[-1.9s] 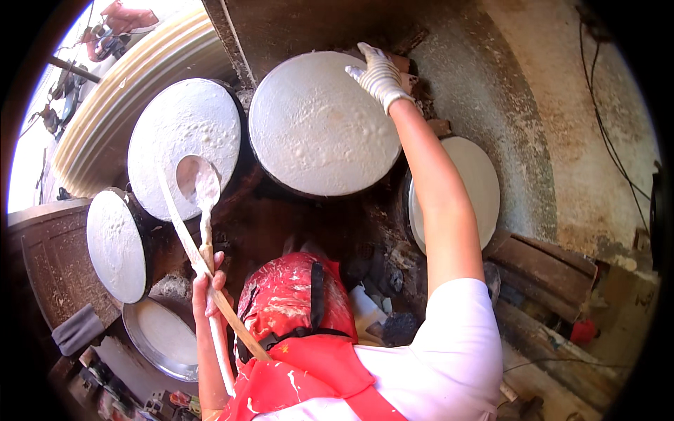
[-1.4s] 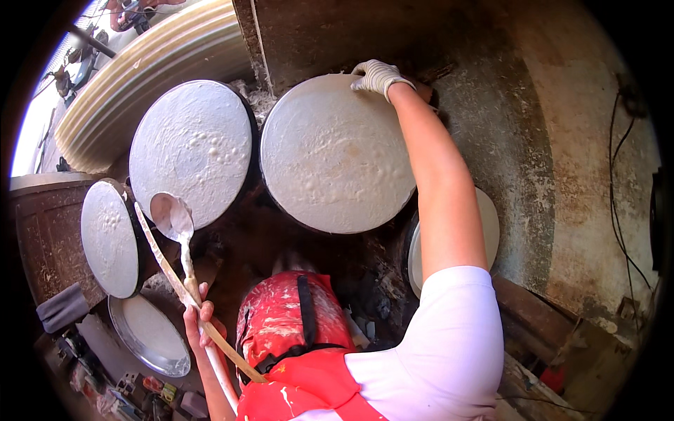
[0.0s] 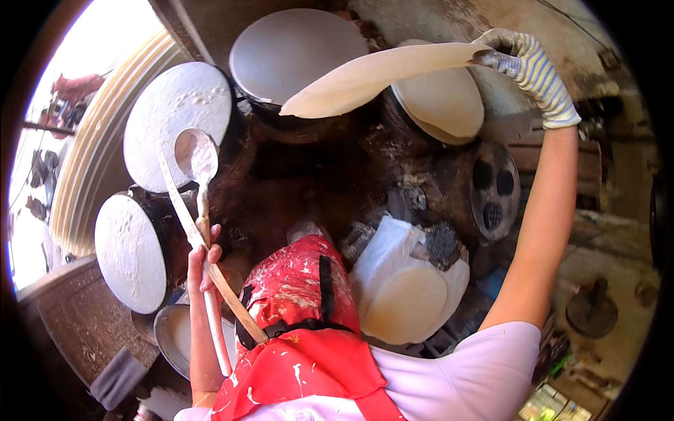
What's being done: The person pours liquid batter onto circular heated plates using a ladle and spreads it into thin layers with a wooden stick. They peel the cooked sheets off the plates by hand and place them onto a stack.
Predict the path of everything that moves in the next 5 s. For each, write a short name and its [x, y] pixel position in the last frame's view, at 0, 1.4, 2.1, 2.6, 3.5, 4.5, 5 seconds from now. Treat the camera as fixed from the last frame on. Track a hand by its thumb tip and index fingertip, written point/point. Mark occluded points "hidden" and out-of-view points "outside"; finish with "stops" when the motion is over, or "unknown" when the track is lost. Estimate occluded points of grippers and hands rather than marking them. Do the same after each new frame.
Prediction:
long-handled metal ladle: [203, 226] [251, 240] [210, 217] [155, 219] [125, 204] [181, 241] [217, 241]
flat wooden spreading stick: [203, 256] [241, 269] [206, 253] [156, 251] [124, 219] [186, 271] [215, 260]
thin round cooked sheet: [374, 76] [401, 284] [395, 304] stops
dark wiping rag: [442, 244] [442, 244] [447, 252] [330, 47] [265, 154] [313, 221] [424, 237]
left hand: [194, 248]/[215, 230] [235, 243]/[267, 233] [199, 244]/[221, 222] [149, 240]/[168, 215] [117, 225]/[135, 198] [173, 260]/[190, 237] [207, 251]/[225, 233]
right hand: [479, 64]/[475, 55] [389, 260]/[411, 257] [452, 241]/[458, 238] [321, 49]/[348, 40] [287, 172]/[277, 171] [309, 215]/[316, 206] [414, 235]/[431, 230]

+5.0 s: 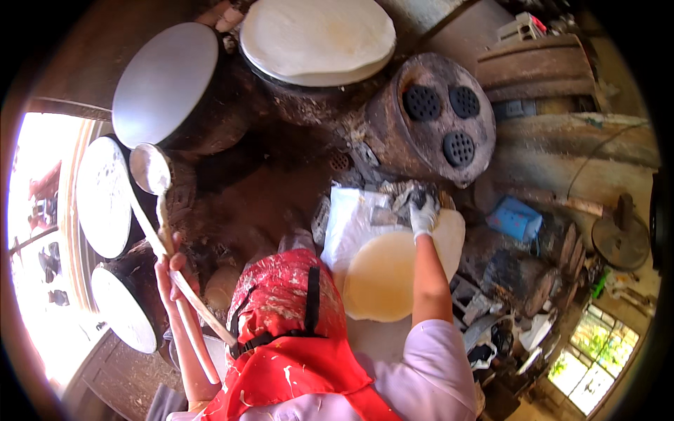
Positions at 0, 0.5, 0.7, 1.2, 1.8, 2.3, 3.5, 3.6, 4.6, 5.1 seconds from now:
long-handled metal ladle: [168, 247] [176, 278] [183, 315] [227, 338] [234, 342] [222, 385] [223, 335] [217, 322] [223, 70] [196, 56]
flat wooden spreading stick: [171, 268] [183, 285] [169, 312] [193, 326] [213, 330] [172, 376] [179, 270] [198, 231] [280, 76] [272, 62]
dark wiping rag: [421, 199] [458, 225] stops
left hand: [160, 259]/[176, 238] [175, 282]/[182, 261] [172, 314]/[180, 295] [219, 336]/[225, 334] [222, 341]/[222, 333] [212, 388]/[212, 378] [216, 333]/[219, 321] [211, 321]/[217, 307] [233, 58]/[227, 44] [205, 51]/[203, 35]
right hand: [411, 201]/[429, 190] [255, 244]/[251, 238] [197, 338]/[202, 336] [206, 315]/[197, 311] [227, 317]/[216, 315] [214, 363]/[197, 360] [239, 311]/[234, 293] [254, 288]/[249, 272] [290, 148]/[297, 123] [256, 116]/[270, 104]

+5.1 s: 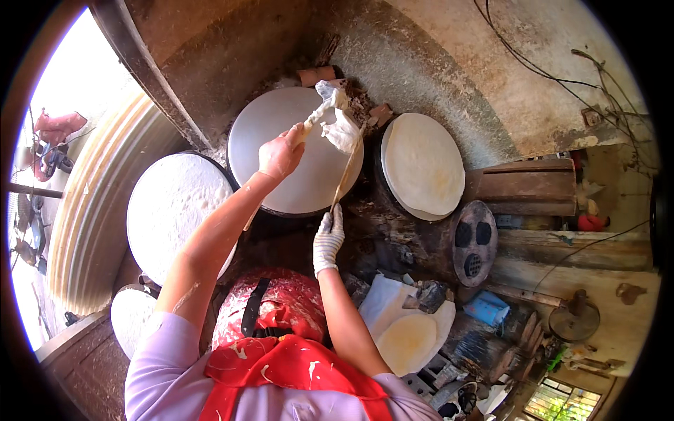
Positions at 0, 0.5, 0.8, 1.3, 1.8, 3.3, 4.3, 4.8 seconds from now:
long-handled metal ladle: [292, 145] [277, 149] [268, 155] [254, 166] [249, 185] [238, 234] [255, 260] [275, 255]
flat wooden spreading stick: [347, 172] [344, 163] [304, 139] [343, 148] [296, 149] [307, 166] [346, 167] [322, 205]
left hand: [301, 145]/[302, 126] [286, 148]/[282, 131] [279, 150]/[273, 135] [261, 159]/[254, 149] [254, 172]/[247, 168] [234, 222]/[238, 226] [257, 249]/[259, 247] [281, 248]/[279, 239]
right hand: [328, 215]/[337, 205] [324, 199]/[333, 193] [305, 173]/[314, 163] [338, 183]/[343, 176] [322, 183]/[323, 171] [352, 170]/[346, 165] [371, 190]/[367, 182] [357, 231]/[358, 221]

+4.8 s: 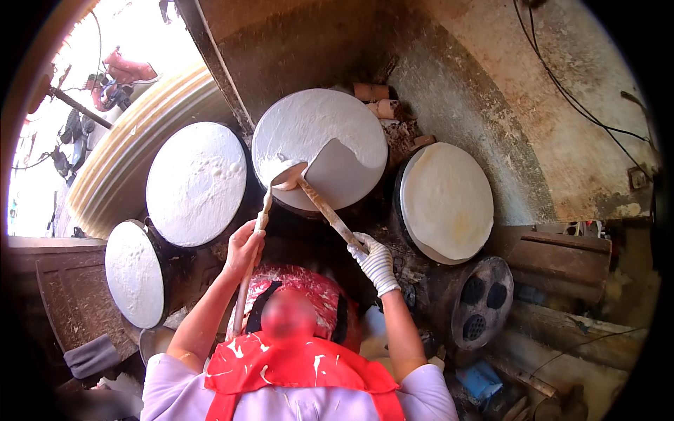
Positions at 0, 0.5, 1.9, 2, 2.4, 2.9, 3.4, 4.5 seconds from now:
long-handled metal ladle: [256, 237] [220, 222] [204, 239] [213, 243] [237, 253] [252, 258] [258, 263] [252, 252]
flat wooden spreading stick: [324, 208] [293, 190] [310, 223] [325, 224] [354, 211] [364, 197] [340, 227] [348, 171]
left hand: [263, 232]/[266, 223] [216, 221]/[235, 211] [195, 240]/[216, 230] [205, 243]/[226, 232] [228, 255]/[247, 242] [243, 257]/[261, 246] [250, 262]/[268, 250] [243, 254]/[262, 245]
right hand: [352, 246]/[357, 237] [269, 243]/[271, 233] [311, 258]/[301, 264] [326, 257]/[315, 266] [352, 246]/[343, 256] [382, 228]/[378, 243] [374, 248]/[374, 265] [351, 218]/[359, 197]

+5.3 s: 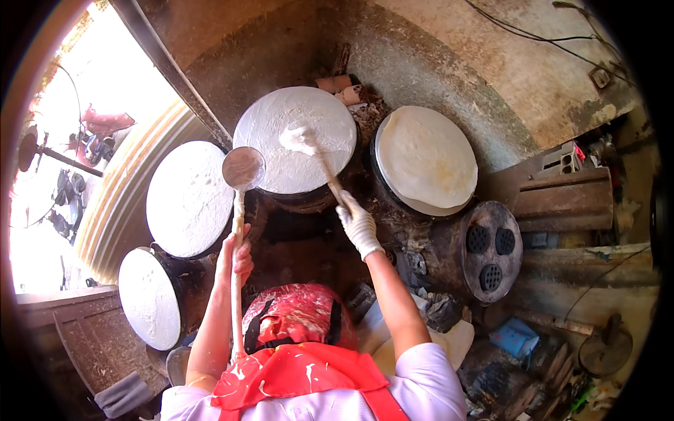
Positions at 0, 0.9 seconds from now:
long-handled metal ladle: [238, 237] [247, 197]
flat wooden spreading stick: [330, 177] [328, 193]
left hand: [232, 235]/[247, 226] [255, 179]/[260, 184]
right hand: [340, 206]/[342, 192] [344, 215]/[337, 215]

